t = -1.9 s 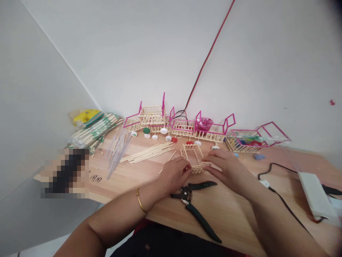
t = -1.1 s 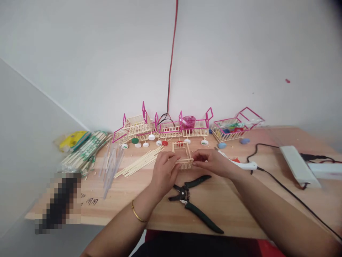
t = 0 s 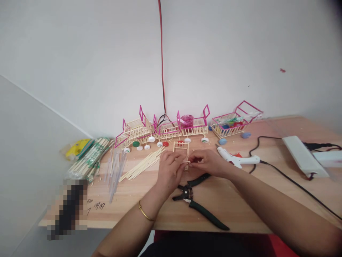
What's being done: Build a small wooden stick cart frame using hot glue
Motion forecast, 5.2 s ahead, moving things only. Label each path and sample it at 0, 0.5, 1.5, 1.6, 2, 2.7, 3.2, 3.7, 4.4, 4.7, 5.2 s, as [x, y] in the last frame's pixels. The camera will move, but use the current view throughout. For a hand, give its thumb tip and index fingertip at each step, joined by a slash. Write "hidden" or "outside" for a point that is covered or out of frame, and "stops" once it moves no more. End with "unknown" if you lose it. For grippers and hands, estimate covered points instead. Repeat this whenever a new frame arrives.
left hand: [184, 164]/[186, 156] [176, 168]/[175, 154] [174, 158]/[174, 161] [174, 158]/[174, 161] [170, 156]/[172, 156] [184, 166]/[188, 160] [183, 165]/[190, 163] [176, 161]/[172, 147] [179, 162]/[178, 153] [178, 161]/[178, 153] [178, 161]/[175, 150]
right hand: [189, 165]/[189, 166] [190, 166]/[186, 165] [190, 161]/[190, 163] [190, 161]/[190, 163] [190, 162]/[191, 164] [188, 166]/[187, 166] [188, 166]/[187, 167] [189, 161]/[191, 162] [193, 152]/[192, 145] [194, 154]/[190, 143] [193, 154]/[190, 141]

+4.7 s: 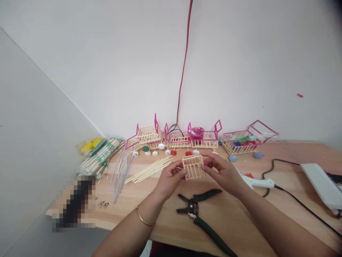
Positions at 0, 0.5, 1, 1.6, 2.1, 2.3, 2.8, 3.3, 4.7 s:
small bare wooden stick cart frame: [193, 167] [193, 167] [193, 167] [193, 166] [192, 167] [190, 166] [187, 161] [188, 160] [191, 164]
left hand: [187, 171]/[187, 163] [187, 171]/[185, 160] [184, 171]/[183, 156] [184, 171]/[183, 157] [185, 171]/[182, 157] [184, 170]/[179, 156] [179, 164]/[174, 155] [178, 164]/[176, 155] [185, 169]/[181, 159]
right hand: [203, 166]/[200, 154] [202, 166]/[201, 153] [202, 166]/[202, 152] [202, 166]/[201, 153] [202, 167]/[198, 154] [203, 165]/[202, 151] [209, 159]/[213, 171] [211, 158]/[207, 154] [208, 163]/[206, 156]

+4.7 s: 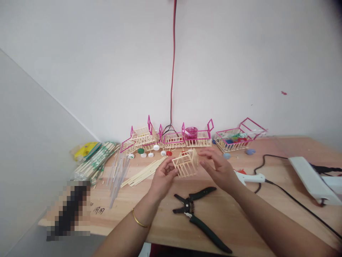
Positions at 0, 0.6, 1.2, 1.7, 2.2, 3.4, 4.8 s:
small bare wooden stick cart frame: [185, 163] [185, 163] [182, 161] [183, 161] [189, 162] [188, 168] [189, 171]
left hand: [179, 170]/[175, 159] [182, 173]/[178, 161] [180, 172]/[177, 162] [177, 168]/[172, 159] [180, 175]/[178, 162] [185, 180]/[181, 160] [183, 179]/[180, 161]
right hand: [201, 162]/[199, 156] [197, 164]/[198, 164] [209, 155]/[209, 161] [200, 161]/[204, 143] [197, 179]/[199, 145] [202, 179]/[196, 148] [204, 171]/[197, 154]

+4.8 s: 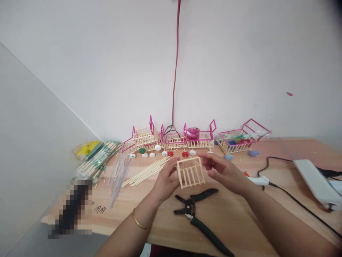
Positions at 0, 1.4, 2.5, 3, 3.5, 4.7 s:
small bare wooden stick cart frame: [191, 172] [183, 168] [182, 167] [185, 167] stops
left hand: [184, 180]/[182, 161] [185, 176]/[188, 176] [186, 177]/[189, 177] [184, 175]/[179, 162] [177, 170]/[177, 165] [175, 169]/[175, 160]
right hand: [206, 173]/[199, 155] [192, 180]/[187, 181] [192, 179]/[187, 180] [194, 173]/[193, 177] [194, 171]/[194, 173] [193, 172]/[193, 176]

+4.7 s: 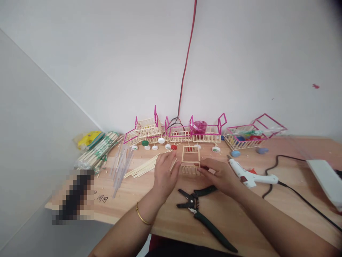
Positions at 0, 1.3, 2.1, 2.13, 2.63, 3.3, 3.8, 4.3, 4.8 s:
small bare wooden stick cart frame: [190, 161] [188, 160] [192, 162] [192, 162] [197, 162] [193, 159] [193, 164] [199, 175] [184, 156]
left hand: [180, 163]/[180, 154] [193, 172]/[195, 171] [174, 160]/[177, 167] [176, 160]/[178, 167] [193, 179]/[188, 155] [190, 171]/[186, 156] [179, 158]/[181, 160] [182, 163]/[189, 165] [169, 152]/[176, 154]
right hand: [199, 167]/[199, 171] [197, 174]/[189, 173] [201, 165]/[199, 166] [201, 165]/[199, 166] [206, 159]/[200, 156] [213, 154]/[211, 160] [215, 152]/[211, 154] [201, 164]/[198, 156] [217, 149]/[208, 149]

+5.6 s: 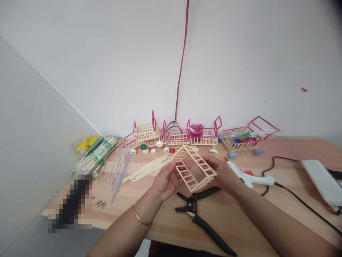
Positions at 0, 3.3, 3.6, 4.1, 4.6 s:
small bare wooden stick cart frame: [193, 168] [197, 170] [187, 160] [183, 157] [175, 153]
left hand: [175, 162]/[183, 164] [179, 164]/[183, 163] [171, 158]/[177, 158] [168, 156]/[173, 157] [165, 154]/[166, 156]
right hand: [198, 166]/[195, 160] [195, 170]/[195, 173] [206, 159]/[206, 168] [200, 169]/[200, 174] [224, 148]/[221, 151]

